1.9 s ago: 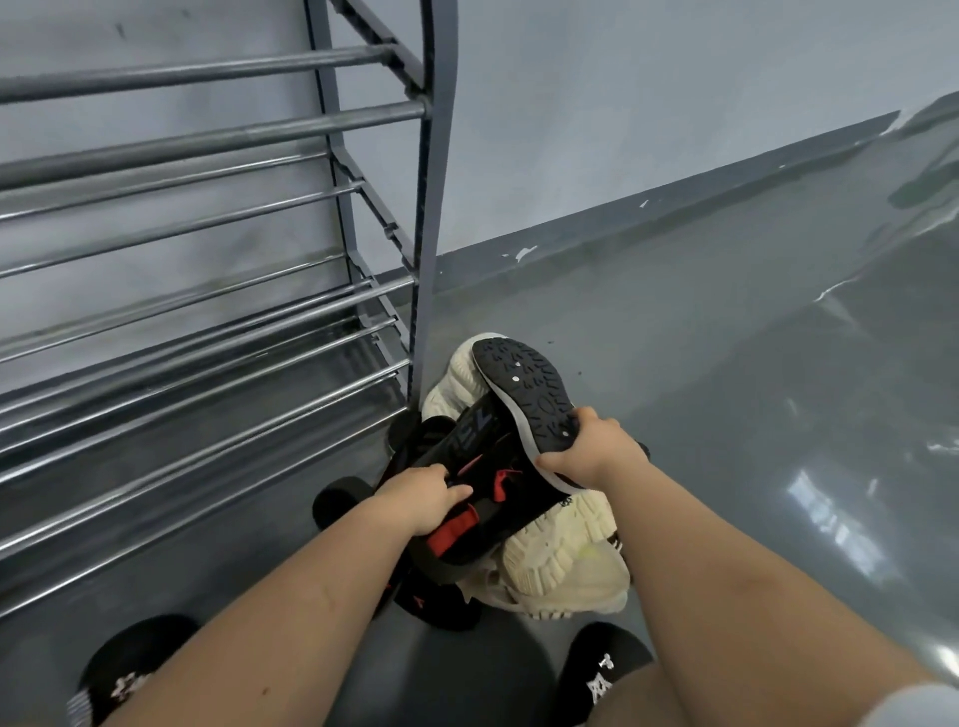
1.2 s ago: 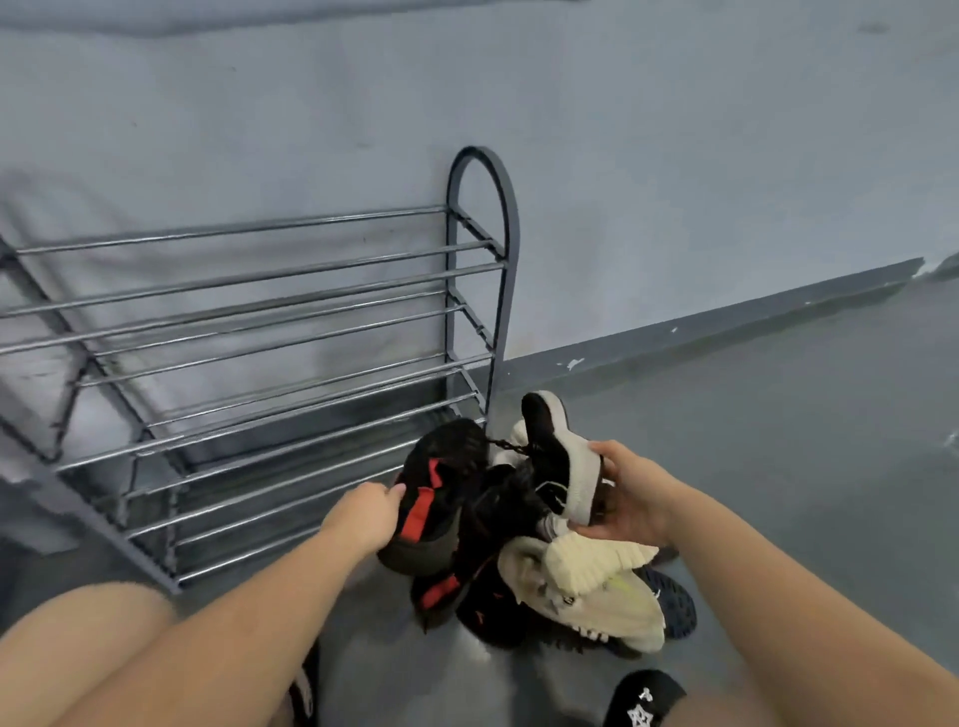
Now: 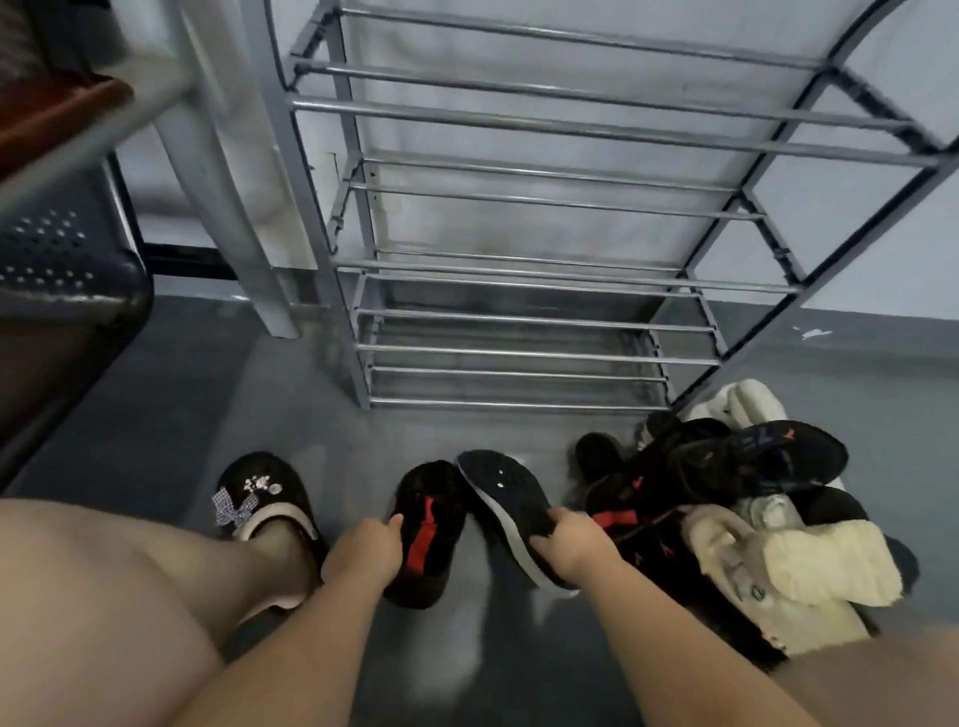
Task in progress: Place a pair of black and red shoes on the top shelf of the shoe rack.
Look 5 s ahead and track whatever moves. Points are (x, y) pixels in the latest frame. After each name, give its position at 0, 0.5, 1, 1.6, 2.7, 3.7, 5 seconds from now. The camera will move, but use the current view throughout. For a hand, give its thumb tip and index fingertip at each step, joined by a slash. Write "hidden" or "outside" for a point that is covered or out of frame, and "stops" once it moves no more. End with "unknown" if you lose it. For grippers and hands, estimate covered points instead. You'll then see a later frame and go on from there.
black sneaker with red stripe: (427, 531) (426, 481) (378, 477) (387, 483) stops
black sneaker with white sole edge: (514, 514) (501, 512) (501, 512) (511, 530) (514, 538) (463, 498) (468, 484)
left hand: (392, 510)/(378, 537) (387, 493)/(387, 511) (347, 503)/(350, 509) (434, 525)/(422, 511) (509, 560)/(501, 562) (450, 510)/(447, 500) (538, 530)/(539, 489)
right hand: (526, 533)/(547, 515) (424, 513)/(438, 520) (379, 509)/(387, 506) (515, 530)/(543, 494) (528, 561)/(533, 554) (477, 501)/(467, 512) (617, 532)/(631, 494)

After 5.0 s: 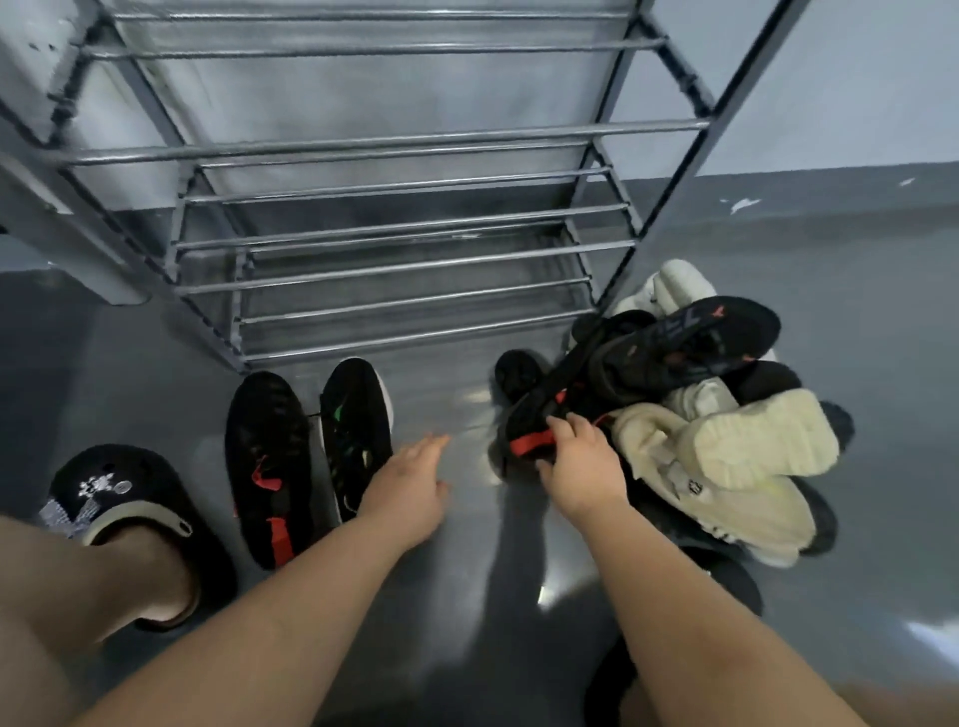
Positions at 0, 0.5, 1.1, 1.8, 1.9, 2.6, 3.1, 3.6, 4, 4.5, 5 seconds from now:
black sneaker with orange marks: (686, 346) (686, 346) (686, 347) (553, 346) (504, 372) (433, 441) (436, 427) stops
beige mesh sneaker with lettered heel tab: (758, 439) (758, 439) (758, 439) (758, 439) (758, 439) (758, 439) (758, 439) (758, 439) (758, 439) (751, 447) (714, 396)
left hand: (444, 473)/(444, 426) (603, 388)/(603, 340) (639, 351)/(600, 334) (510, 382)/(520, 389) (464, 414)/(476, 421) (418, 488)/(405, 469) (475, 498)/(468, 441) (624, 468)/(628, 407) (720, 436)/(721, 390) (726, 470)/(722, 423) (671, 444)/(680, 389)
right hand: (538, 456)/(551, 411) (668, 380)/(693, 358) (656, 373)/(681, 376) (548, 374)/(596, 343) (501, 402)/(545, 360) (448, 466)/(466, 417) (523, 463)/(535, 413) (712, 433)/(735, 413) (764, 463)/(794, 456) (769, 452)/(829, 466) (731, 385)/(783, 404)

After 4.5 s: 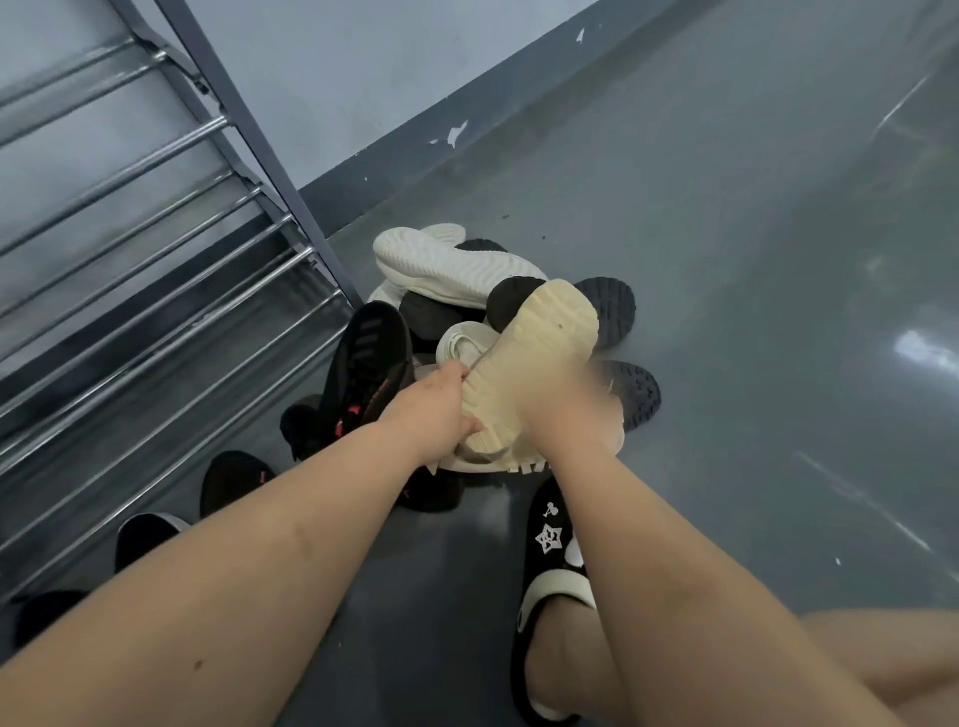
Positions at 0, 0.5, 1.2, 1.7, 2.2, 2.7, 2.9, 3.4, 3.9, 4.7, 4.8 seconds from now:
beige mesh sneaker with lettered heel tab: (527, 367) (446, 352) (148, 538) (136, 576) (237, 646) (321, 650) (332, 656) (339, 653) stops
cream sneaker with round black logo: (517, 450) (517, 450) (517, 450) (517, 450) (517, 450) (517, 450) (517, 450) (517, 450) (515, 418) (508, 434) (506, 438)
left hand: (484, 418)/(468, 372) (402, 436)/(385, 377) (66, 551)/(165, 563) (127, 621)/(125, 586) (206, 687)/(228, 626) (284, 688)/(299, 635) (299, 684)/(313, 640) (300, 630)/(306, 590) (355, 551)/(350, 492) (431, 417)/(403, 390) (423, 419)/(400, 394)
right hand: (516, 374)/(584, 349) (417, 348)/(499, 325) (148, 530)/(184, 501) (110, 593)/(156, 581) (247, 563)/(274, 558) (369, 540)/(394, 554) (374, 548)/(396, 561) (349, 522)/(379, 491) (408, 451)/(423, 404) (469, 398)/(510, 379) (465, 407)/(506, 388)

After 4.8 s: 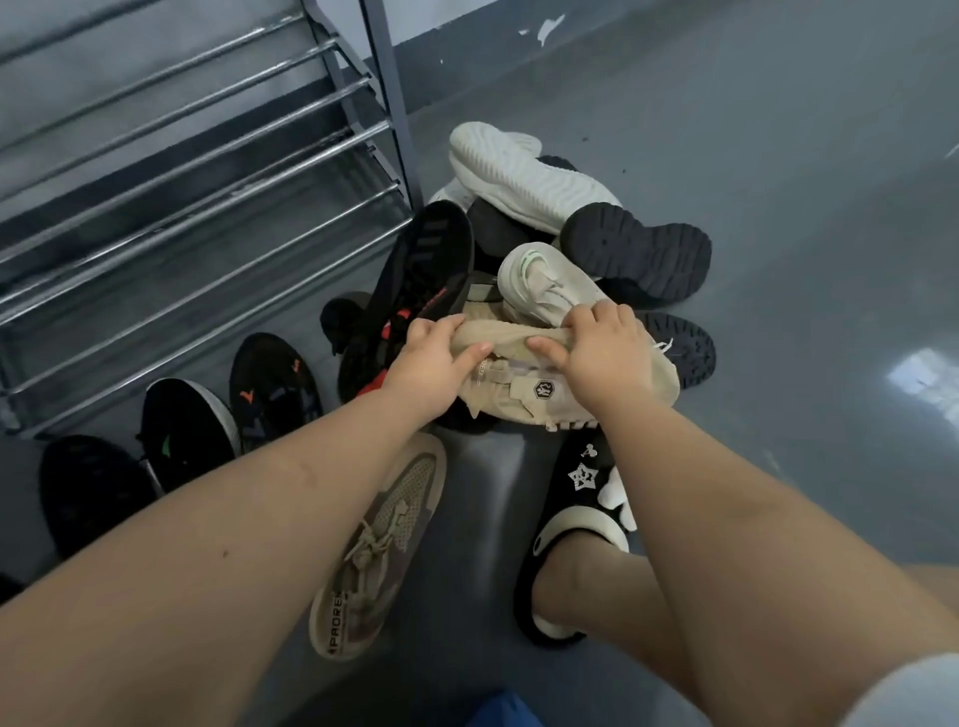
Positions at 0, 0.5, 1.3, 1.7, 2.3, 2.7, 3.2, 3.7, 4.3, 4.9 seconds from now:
black sneaker with red stripe: (93, 495) (93, 495) (93, 495) (93, 495) (93, 495) (93, 495) (93, 495) (93, 495) (93, 495) (132, 527)
cream sneaker with round black logo: (557, 375) (406, 434) (269, 617) (290, 620) stops
black sneaker with red stripe: (411, 300) (411, 300) (411, 300) (411, 300) (411, 300) (411, 300) (411, 300) (413, 314) (274, 381) (173, 464)
left hand: (486, 336)/(461, 307) (296, 407)/(298, 401) (116, 614)/(138, 647) (98, 610)/(99, 617) (268, 510)/(243, 451) (365, 465)/(351, 401) (362, 388)/(329, 346) (361, 366)/(365, 367) (239, 446)/(268, 453) (115, 583)/(100, 601)
right hand: (530, 333)/(572, 323) (348, 394)/(398, 366) (213, 594)/(253, 564) (226, 555)/(252, 533) (313, 496)/(303, 427) (401, 428)/(415, 362) (404, 357)/(442, 294) (406, 351)/(452, 304) (243, 424)/(316, 363) (170, 508)/(204, 454)

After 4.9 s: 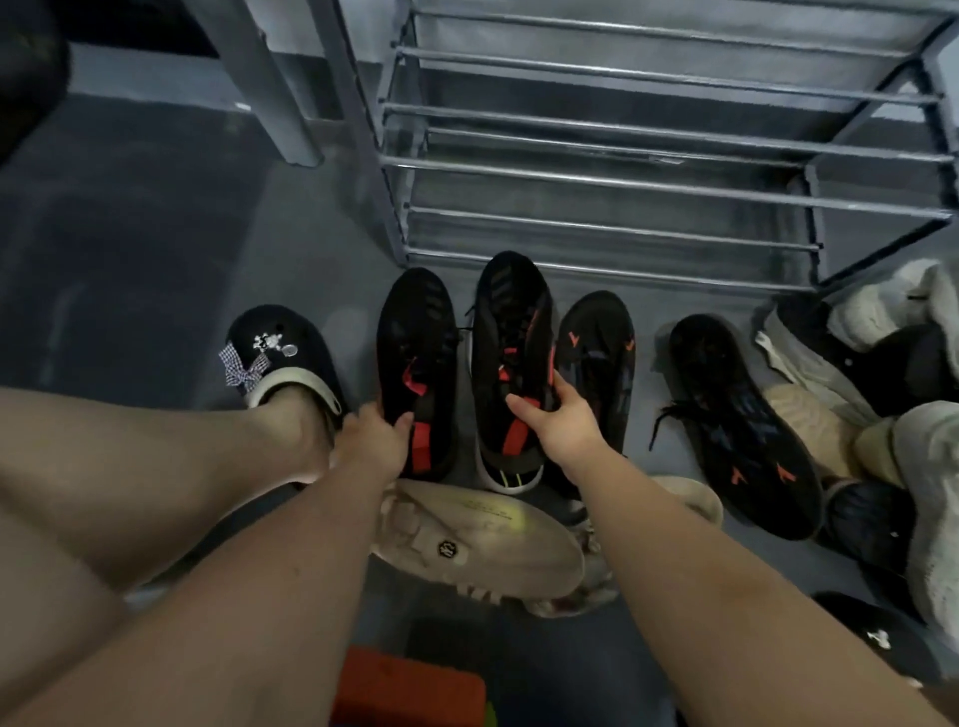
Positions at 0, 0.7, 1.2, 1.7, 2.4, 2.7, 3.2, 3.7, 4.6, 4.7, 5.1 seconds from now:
black sneaker with red stripe: (417, 370) (431, 371) (522, 373) (724, 399) outside hidden hidden outside outside outside outside
black sneaker with red stripe: (512, 360) (518, 360) (620, 392) (853, 462) outside hidden hidden hidden outside outside outside
left hand: (408, 413)/(376, 411) (419, 387)/(416, 407) (506, 399)/(507, 412) (723, 410)/(702, 438) outside unknown
right hand: (508, 398)/(534, 368) (519, 387)/(544, 365) (621, 427)/(621, 420) (863, 497)/(841, 487) outside unknown

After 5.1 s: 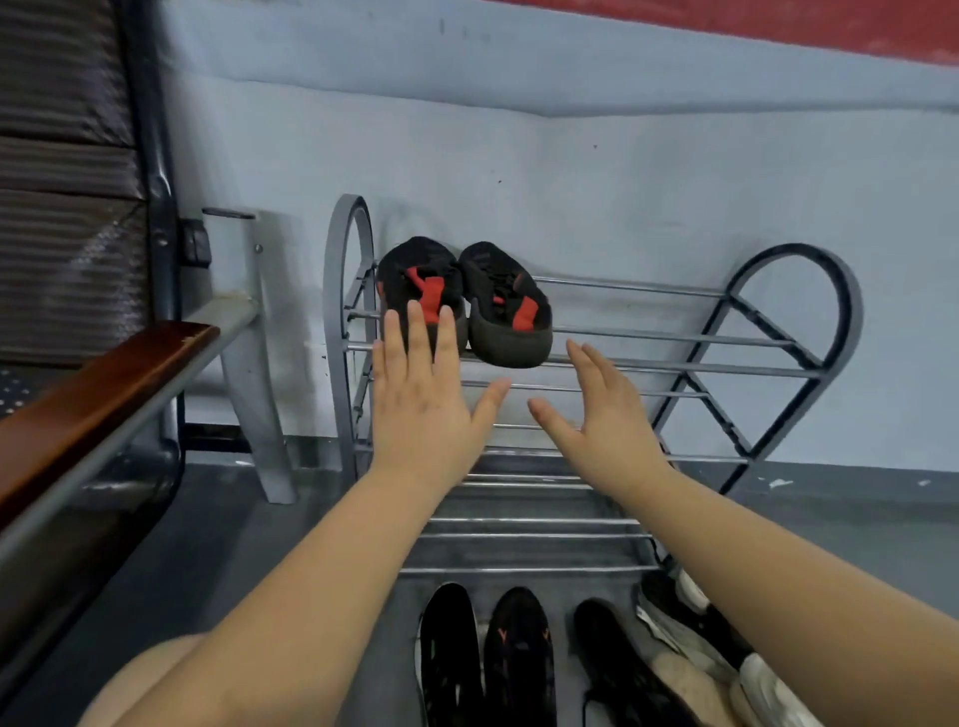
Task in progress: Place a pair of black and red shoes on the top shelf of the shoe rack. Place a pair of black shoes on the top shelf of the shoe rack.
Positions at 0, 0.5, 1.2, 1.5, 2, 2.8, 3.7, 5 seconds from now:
white knit sneaker: (772, 696) (772, 696) (772, 696) (772, 696) outside (690, 643) (399, 645) (411, 682)
left hand: (509, 374)/(442, 301) (633, 577)/(626, 493) (760, 662)/(750, 589) (776, 697)/(763, 638) (790, 675)/(753, 651) (619, 596)/(602, 620) (372, 680)/(389, 716) (560, 721)/(542, 652)
right hand: (531, 396)/(569, 337) (647, 609)/(684, 549) (846, 685)/(850, 615) outside/(833, 712) outside (661, 585)/(688, 586) (399, 671)/(407, 679) (624, 723)/(639, 668)

